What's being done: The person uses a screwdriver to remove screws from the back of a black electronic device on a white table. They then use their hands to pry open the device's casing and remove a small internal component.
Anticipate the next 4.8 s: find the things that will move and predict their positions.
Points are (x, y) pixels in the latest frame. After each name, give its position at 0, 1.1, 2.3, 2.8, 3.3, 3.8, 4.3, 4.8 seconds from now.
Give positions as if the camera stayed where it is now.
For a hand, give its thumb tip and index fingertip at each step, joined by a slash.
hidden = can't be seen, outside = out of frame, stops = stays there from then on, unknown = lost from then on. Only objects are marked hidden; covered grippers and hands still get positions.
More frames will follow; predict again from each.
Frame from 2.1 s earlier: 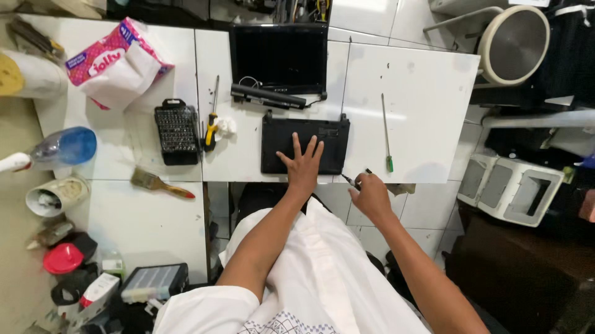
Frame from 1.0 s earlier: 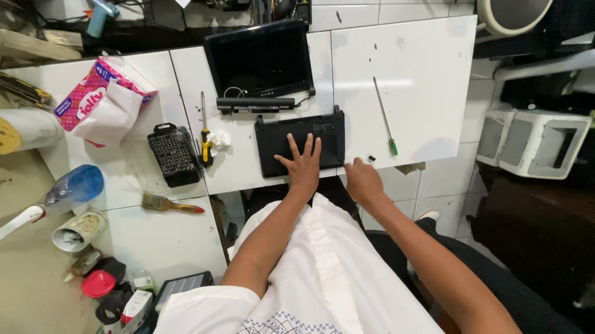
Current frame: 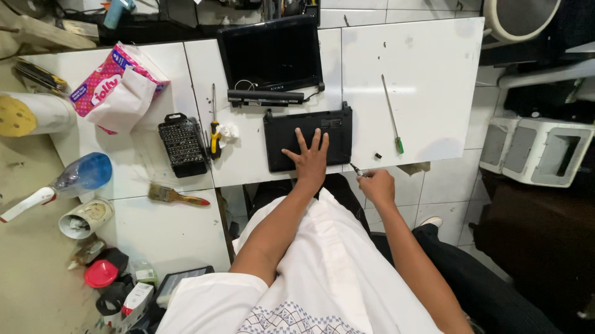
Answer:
black and silver precision screwdriver: (363, 174) (376, 183) (426, 169) (423, 173) (380, 213) (383, 234) (386, 243) (385, 247)
left hand: (314, 161)/(326, 137) (315, 163)/(330, 135) (369, 64)/(367, 64) (367, 150)/(371, 149) (341, 198)/(338, 190) (343, 214)/(338, 205) (345, 223)/(341, 214) (347, 227)/(343, 220)
right hand: (360, 178)/(362, 177) (376, 190)/(374, 179) (427, 175)/(423, 165) (429, 180)/(423, 170) (385, 217)/(377, 210) (388, 240)/(381, 232) (391, 250)/(386, 243) (389, 251)/(383, 247)

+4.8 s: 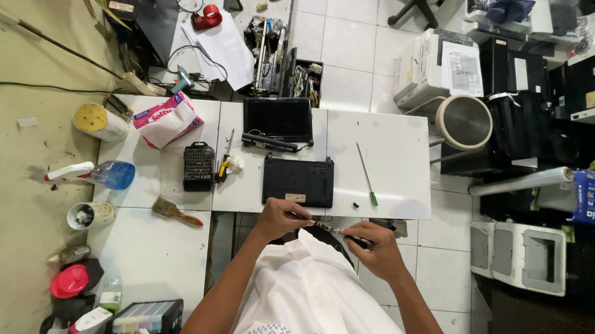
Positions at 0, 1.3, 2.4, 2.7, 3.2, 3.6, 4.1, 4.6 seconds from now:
black and silver precision screwdriver: (341, 234) (342, 235) (357, 177) (353, 170) (347, 167) (347, 163) stops
left hand: (312, 224)/(309, 216) (311, 226)/(315, 220) (315, 200)/(316, 179) (311, 197)/(315, 178) stops
right hand: (345, 239)/(340, 233) (350, 241)/(344, 238) (359, 178)/(358, 174) (353, 171)/(351, 168) (348, 168)/(346, 166) (348, 165)/(345, 164) (346, 163)/(343, 163) (343, 160)/(348, 167)

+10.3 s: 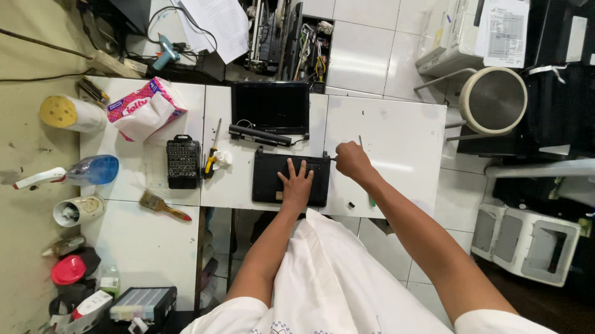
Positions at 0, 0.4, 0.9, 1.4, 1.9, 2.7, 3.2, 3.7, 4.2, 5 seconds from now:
right hand: (343, 161)/(341, 159) (341, 165)/(338, 162) (340, 165)/(341, 170) (348, 158)/(347, 161) (343, 166)/(339, 159) (352, 162)/(352, 167) (345, 160)/(348, 165) (336, 164)/(333, 163) (345, 154)/(343, 155) (345, 151)/(349, 158)

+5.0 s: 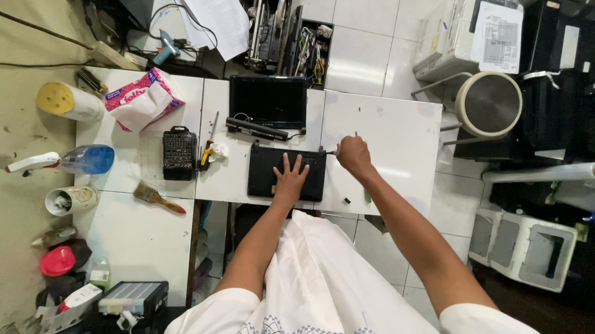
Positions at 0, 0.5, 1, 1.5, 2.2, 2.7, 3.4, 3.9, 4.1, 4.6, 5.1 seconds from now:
black and silver precision screwdriver: (340, 152) (377, 160) (365, 179) (356, 169) (347, 158) (340, 153) stops
left hand: (290, 193)/(306, 167) (299, 196)/(311, 159) (301, 194)/(318, 154) (301, 191)/(317, 156) (303, 182)/(316, 156) stops
right hand: (340, 145)/(344, 153) (384, 163)/(379, 165) (372, 182)/(367, 183) (358, 173)/(357, 168) (346, 160)/(344, 157) (342, 156)/(338, 154) stops

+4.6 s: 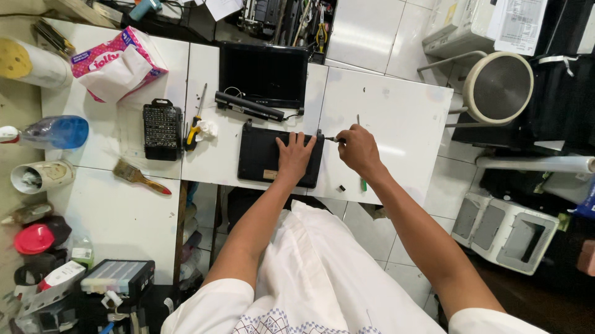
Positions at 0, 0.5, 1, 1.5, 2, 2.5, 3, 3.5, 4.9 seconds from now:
black netbook base: (281, 157) (281, 157) (281, 157) (281, 157) (287, 161) (302, 150) (302, 168) (291, 153) (262, 162)
black and silver precision screwdriver: (340, 140) (339, 140) (340, 140) (343, 138) (336, 151) (352, 153) (353, 161) (363, 157) (341, 153)
left hand: (298, 165)/(313, 140) (296, 166)/(312, 140) (296, 163)/(311, 141) (296, 164)/(312, 141) (271, 162)/(245, 155) (287, 170)/(294, 154) (304, 186)/(317, 180) (274, 178)/(275, 161) (237, 164)/(223, 156)
right hand: (343, 144)/(338, 141) (343, 143)/(338, 141) (341, 144)/(341, 142) (347, 142)/(344, 138) (335, 159)/(334, 162) (352, 162)/(347, 162) (352, 171)/(349, 172) (352, 164)/(355, 174) (335, 164)/(343, 164)

